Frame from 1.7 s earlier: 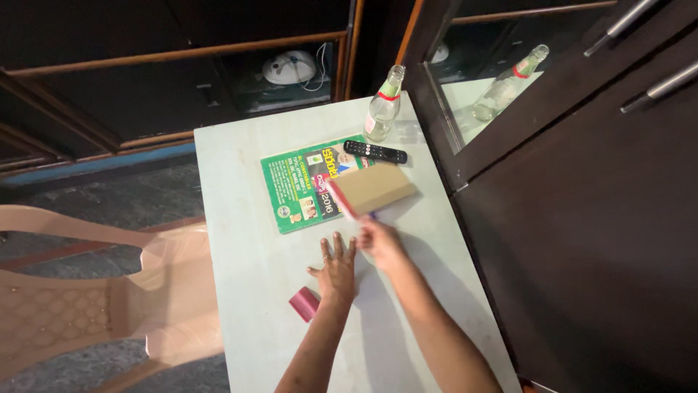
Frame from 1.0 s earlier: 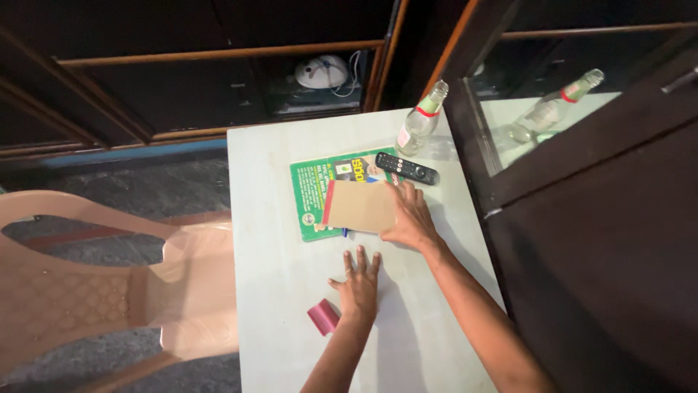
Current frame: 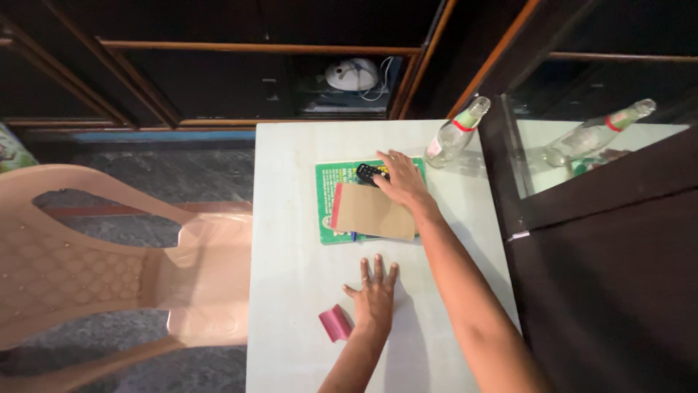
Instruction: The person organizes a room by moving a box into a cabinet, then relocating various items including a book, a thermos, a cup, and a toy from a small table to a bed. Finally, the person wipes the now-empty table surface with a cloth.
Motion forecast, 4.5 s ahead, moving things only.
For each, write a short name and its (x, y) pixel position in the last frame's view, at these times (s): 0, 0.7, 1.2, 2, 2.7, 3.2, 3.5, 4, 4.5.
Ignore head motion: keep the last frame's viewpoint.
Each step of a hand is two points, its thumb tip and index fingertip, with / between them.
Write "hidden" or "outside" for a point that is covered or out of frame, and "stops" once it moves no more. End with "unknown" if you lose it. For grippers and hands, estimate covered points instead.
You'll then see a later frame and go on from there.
brown notepad with red binding: (372, 212) (382, 229) (386, 228) (391, 260) (262, 367) outside outside outside outside
green magazine: (360, 194) (382, 213) (387, 221) (403, 259) (283, 365) outside outside outside outside
black remote control: (376, 175) (414, 212) (422, 251) (424, 296) outside outside outside outside outside
blue pen: (354, 236) (351, 233) (352, 225) (364, 240) (214, 340) outside outside outside outside
left hand: (376, 300)/(393, 263) (381, 304)/(387, 274) (385, 268)/(361, 258) (387, 284)/(366, 267) outside/(219, 367) outside outside outside outside
right hand: (374, 178)/(379, 151) (414, 222)/(426, 200) (424, 238)/(432, 237) (438, 284)/(439, 277) outside/(331, 382) outside outside outside outside

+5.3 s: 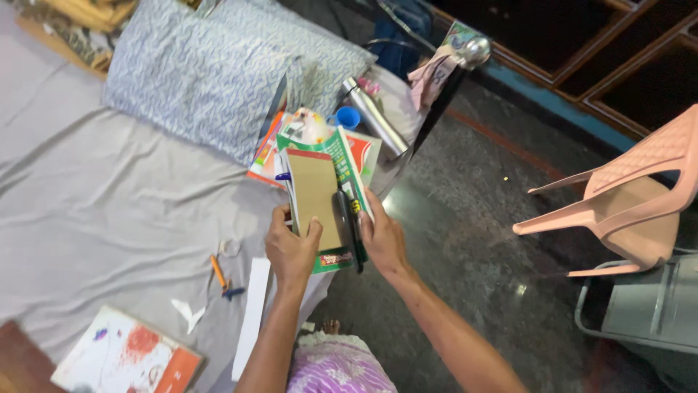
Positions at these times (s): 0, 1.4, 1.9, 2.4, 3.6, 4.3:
brown notepad with red binding: (314, 199) (255, 246) stops
green magazine: (327, 196) (266, 240) stops
black remote control: (350, 230) (285, 246) stops
blue pen: (282, 177) (217, 248) hidden hidden hidden hidden
left hand: (314, 217)/(294, 207) (313, 231)/(312, 231) (531, 264)/(529, 263) outside outside outside
right hand: (362, 213)/(367, 187) (318, 231)/(316, 224) (537, 269)/(534, 261) outside outside outside

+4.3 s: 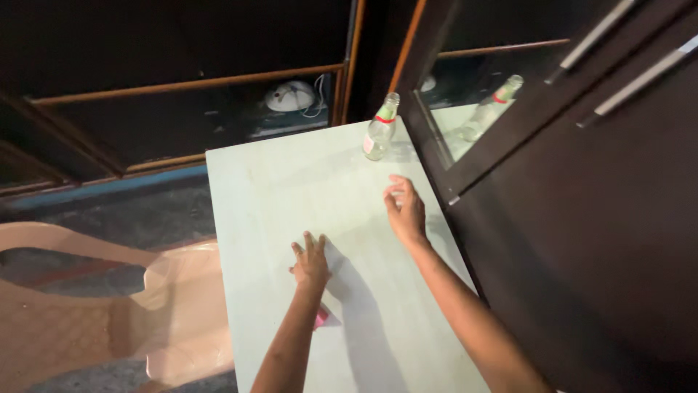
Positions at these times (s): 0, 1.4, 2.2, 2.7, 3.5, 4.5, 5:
clear glass bottle: (381, 129) (367, 267) outside outside hidden outside outside
small pink case: (321, 317) (322, 317) outside outside hidden hidden hidden
left hand: (323, 262)/(324, 233) (327, 324)/(323, 304) outside outside unknown
right hand: (385, 197)/(393, 179) (376, 261)/(384, 244) outside outside unknown

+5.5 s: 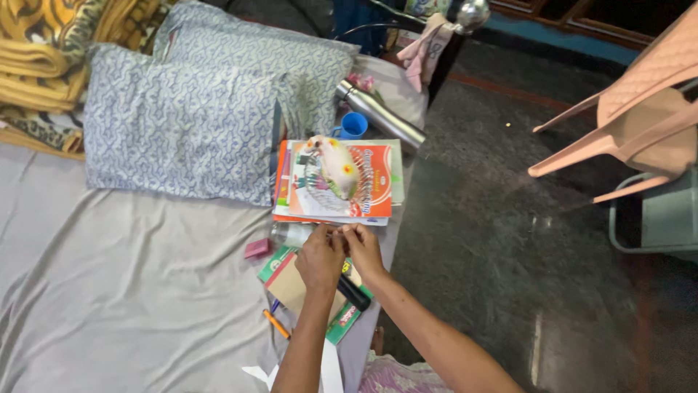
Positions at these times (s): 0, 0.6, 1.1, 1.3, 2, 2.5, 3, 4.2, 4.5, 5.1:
white-topped table: (662, 213) (662, 213) (662, 213) (662, 213) (662, 213) outside outside outside stops
peach plastic chair: (638, 120) (638, 120) (638, 120) (638, 120) (638, 120) (638, 120) (638, 120) (638, 120) (638, 120) (622, 73)
left hand: (335, 233)/(332, 233) (570, 217)/(560, 214) outside outside outside outside outside outside (686, 111)/(657, 102) (650, 63)/(631, 63)
right hand: (348, 228)/(341, 233) (569, 214)/(552, 216) outside outside outside outside outside outside outside outside

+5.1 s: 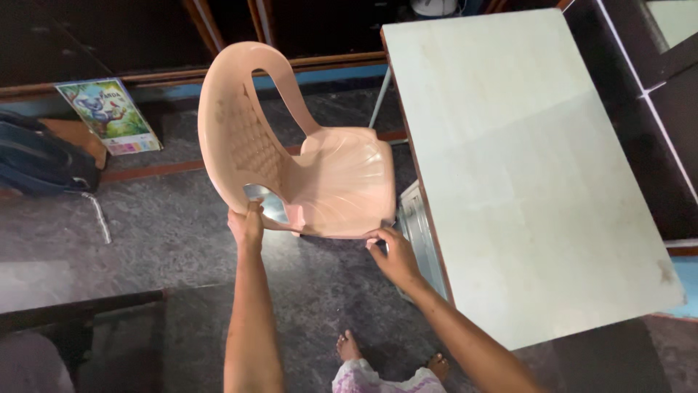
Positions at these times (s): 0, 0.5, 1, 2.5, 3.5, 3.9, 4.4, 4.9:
peach plastic chair: (294, 164) (276, 204) (285, 153) (302, 133) (310, 150) stops
left hand: (259, 199)/(249, 196) (259, 265)/(259, 256) (267, 194)/(263, 193) (291, 178)/(279, 167) (435, 262)/(426, 249) (460, 264)/(462, 239) (493, 281)/(493, 276) (402, 377)/(395, 377)
right hand: (369, 244)/(368, 236) (380, 249)/(380, 241) (397, 239)/(395, 231) (436, 217)/(429, 179) (440, 266)/(445, 238) (484, 264)/(498, 232) (518, 274)/(518, 275) (402, 360)/(407, 360)

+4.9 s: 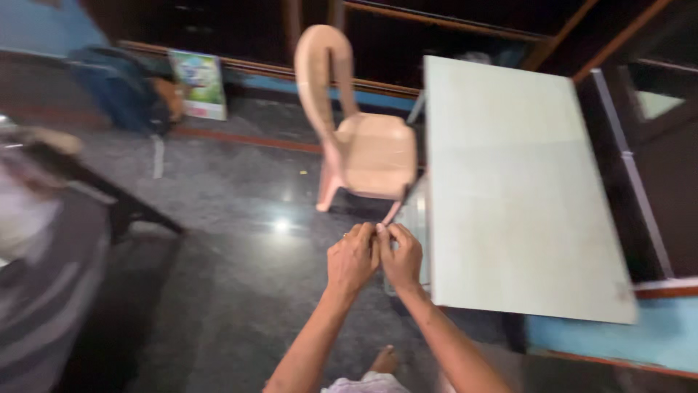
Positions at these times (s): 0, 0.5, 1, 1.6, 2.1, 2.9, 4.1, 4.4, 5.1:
pale pink cloth: hidden (18, 160) (18, 160) (14, 154) outside (142, 208) (443, 215) (483, 175) (540, 150)
left hand: (377, 235)/(372, 236) (143, 256)/(143, 253) (10, 197)/outside (17, 175)/(11, 162) outside (135, 183)/(155, 168) (460, 158)/(473, 149) (507, 161)/(512, 147) (498, 136)/(500, 123)
right hand: (381, 226)/(384, 234) (150, 240)/(164, 248) (9, 185)/(16, 181) (2, 153)/(2, 146) (49, 152)/(59, 159) (150, 182)/(158, 170) (445, 204)/(446, 199) (522, 172)/(508, 178) (583, 113)/(574, 114)

